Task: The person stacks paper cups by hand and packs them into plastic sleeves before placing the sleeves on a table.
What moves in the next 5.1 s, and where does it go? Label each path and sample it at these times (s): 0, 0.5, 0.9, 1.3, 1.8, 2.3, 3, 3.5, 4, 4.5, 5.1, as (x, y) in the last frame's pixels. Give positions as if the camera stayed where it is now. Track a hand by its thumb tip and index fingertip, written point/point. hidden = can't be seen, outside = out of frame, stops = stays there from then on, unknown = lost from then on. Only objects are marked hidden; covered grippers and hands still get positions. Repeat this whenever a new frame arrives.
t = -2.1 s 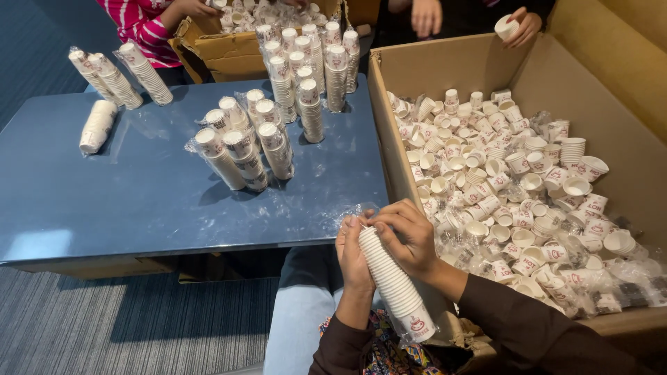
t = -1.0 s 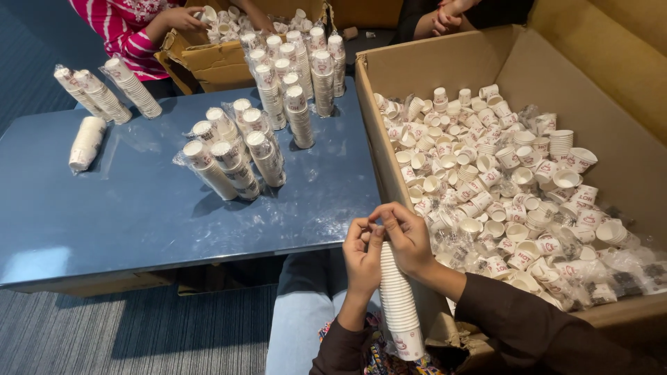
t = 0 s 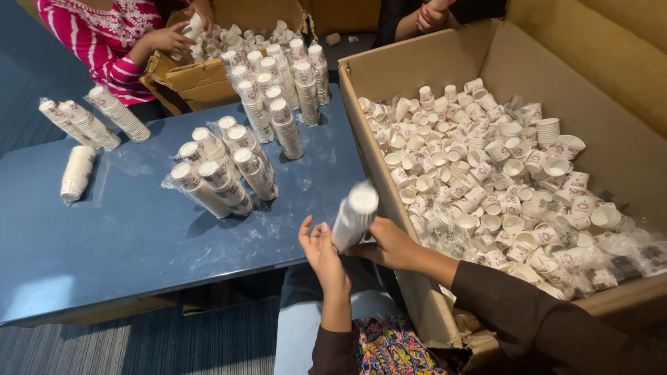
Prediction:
plastic-sleeved stack of paper cups: (354, 217) (293, 231) (241, 198) (246, 193) stops
unwrapped stack of paper cups: hidden hidden hidden hidden hidden hidden hidden hidden hidden (457, 231) (447, 213)
left hand: (325, 227)/(320, 216) (310, 223)/(281, 216) (267, 208)/(242, 217) (339, 219)/(298, 215) (486, 285)/(482, 273) (469, 300)/(466, 276) (483, 300)/(473, 279) (479, 284)/(471, 267) (464, 255)/(440, 208) (476, 238)/(451, 226) (446, 221)/(443, 218)
right hand: (353, 251)/(344, 229) (350, 241)/(346, 214) (350, 245)/(344, 232) (363, 222)/(357, 203) (468, 188)/(466, 178) (445, 174)/(445, 175) (485, 210)/(486, 210) (486, 230)/(477, 222) (456, 251)/(448, 234) (458, 200)/(461, 195) (458, 192)/(468, 191)

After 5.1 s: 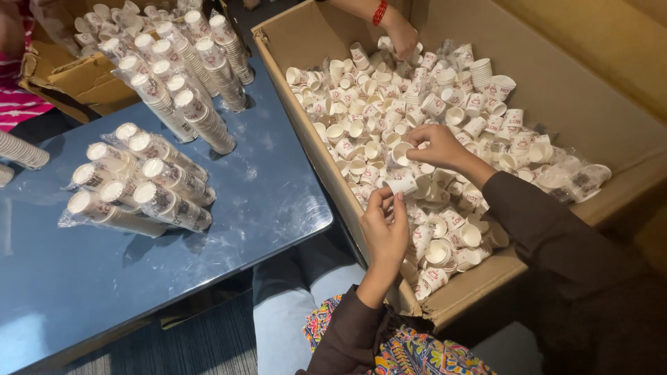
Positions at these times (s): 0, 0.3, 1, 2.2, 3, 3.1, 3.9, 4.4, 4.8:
few nested paper cups: hidden hidden hidden (405, 158) (420, 184) (419, 184) hidden hidden hidden
left hand: (401, 195)/(398, 192) (394, 194)/(393, 195) (397, 195)/(391, 194) (397, 197)/(390, 193) (411, 200)/(406, 192) (411, 201)/(408, 191) (415, 204)/(391, 174) (416, 204)/(394, 181) (416, 201)/(394, 181)
right hand: (412, 156)/(421, 153) (417, 154)/(436, 153) (422, 169)/(421, 179) (413, 166)/(403, 160) (427, 207)/(379, 155) (416, 194)/(382, 154) (403, 165)/(407, 164) (441, 189)/(438, 180) (409, 169)/(423, 162)

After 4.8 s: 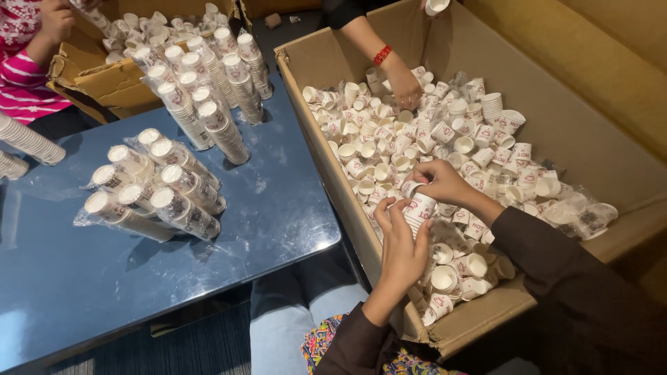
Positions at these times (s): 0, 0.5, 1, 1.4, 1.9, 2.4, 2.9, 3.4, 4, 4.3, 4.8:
unwrapped stack of paper cups: (417, 214) (407, 205) (429, 215) (425, 210) (409, 209) (415, 205) (430, 215) (437, 218) (443, 220) (436, 216) (435, 214)
few nested paper cups: hidden hidden hidden hidden (425, 153) (418, 193) hidden hidden hidden hidden hidden
crumpled clear plastic bag: hidden hidden hidden hidden hidden hidden hidden hidden hidden (484, 220) (482, 247)
left hand: (426, 222)/(405, 201) (415, 214)/(387, 188) (437, 222)/(430, 199) (436, 215)/(426, 197) (412, 208)/(401, 193) (423, 209)/(404, 189) (441, 220)/(426, 211) (447, 227)/(430, 213) (452, 231)/(433, 217) (447, 225)/(431, 214) (444, 221)/(429, 210)
right hand: (418, 190)/(432, 184) (454, 181)/(447, 182) (449, 207)/(445, 195) (441, 196)/(429, 189) (429, 170)/(421, 158) (429, 211)/(405, 198) (448, 200)/(438, 172) (435, 196)/(430, 187) (455, 196)/(461, 177) (466, 213)/(466, 200) (451, 206)/(449, 208)

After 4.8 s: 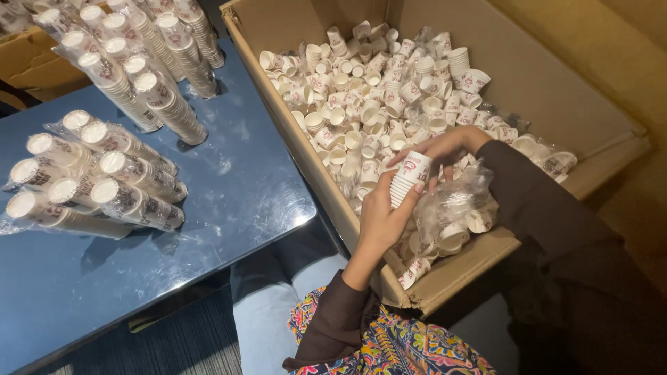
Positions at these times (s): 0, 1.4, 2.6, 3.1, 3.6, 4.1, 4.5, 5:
unwrapped stack of paper cups: (410, 179) (406, 183) (396, 177) (395, 179) (395, 190) (396, 189) (419, 198) (407, 193)
crumpled clear plastic bag: (454, 206) (478, 209) hidden hidden hidden hidden hidden hidden
white paper cup with red print: hidden hidden (416, 323) (428, 200) (399, 177) hidden hidden hidden
left hand: (419, 186)/(403, 176) (417, 188)/(403, 179) (406, 182)/(393, 172) (406, 183)/(392, 174) (406, 186)/(393, 173) (401, 182)/(397, 176) (429, 206)/(415, 192) (418, 197)/(404, 182)
right hand: (423, 170)/(421, 171) (450, 204)/(449, 210) (457, 368)/(413, 348) (451, 220)/(436, 200) (434, 174)/(421, 172) (403, 216)/(385, 200) (395, 194)/(383, 184) (388, 193)/(373, 182)

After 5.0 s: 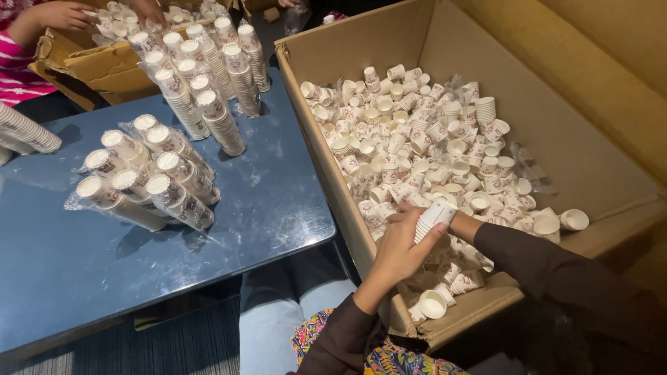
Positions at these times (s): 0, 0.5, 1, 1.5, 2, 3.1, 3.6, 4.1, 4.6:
unwrapped stack of paper cups: (432, 222) (437, 224) (436, 223) (428, 216) (418, 213) (420, 212) (419, 211) (429, 210) (413, 202)
few nested paper cups: hidden hidden hidden (435, 171) (422, 187) hidden hidden hidden hidden
white paper cup with red print: hidden hidden hidden hidden hidden hidden hidden (445, 171) (416, 169)
left hand: (443, 227)/(430, 212) (445, 229)/(434, 210) (447, 228)/(433, 216) (439, 217)/(424, 211) (421, 208)/(409, 183) (421, 209)/(408, 183) (415, 208)/(407, 182) (427, 212)/(418, 187) (418, 207)/(401, 176)
right hand: (411, 223)/(397, 211) (411, 231)/(399, 199) (414, 214)/(405, 200) (446, 170)/(432, 154) (431, 168)/(414, 165) (442, 183)/(412, 170) (421, 237)/(410, 223) (447, 153)/(437, 164) (439, 156)/(418, 168)

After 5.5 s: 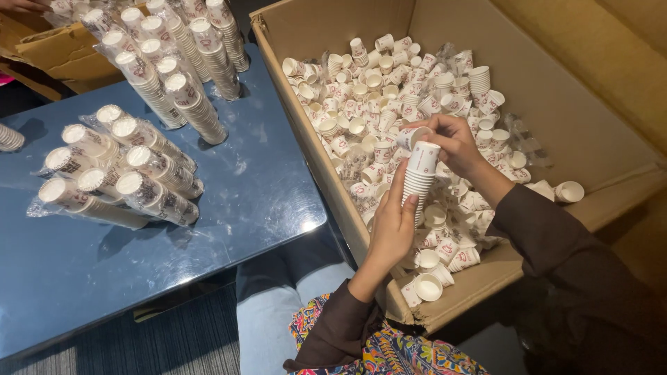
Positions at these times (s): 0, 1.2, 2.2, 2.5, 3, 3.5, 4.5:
unwrapped stack of paper cups: (418, 183) (415, 184) (418, 186) (407, 176) (440, 189) (439, 189) (410, 184)
white paper cup with red print: (413, 138) (421, 150) hidden hidden hidden hidden hidden
left hand: (413, 195)/(402, 160) (408, 191)/(398, 158) (409, 192)/(399, 158) (401, 188)/(391, 154) (427, 201)/(429, 165) (424, 200)/(425, 165) (404, 193)/(393, 161)
right hand: (422, 138)/(429, 142) (402, 203)/(396, 194) (469, 132)/(447, 132) (422, 149)/(417, 141) (400, 185)/(396, 182) (405, 183)/(404, 182) (446, 141)/(427, 129)

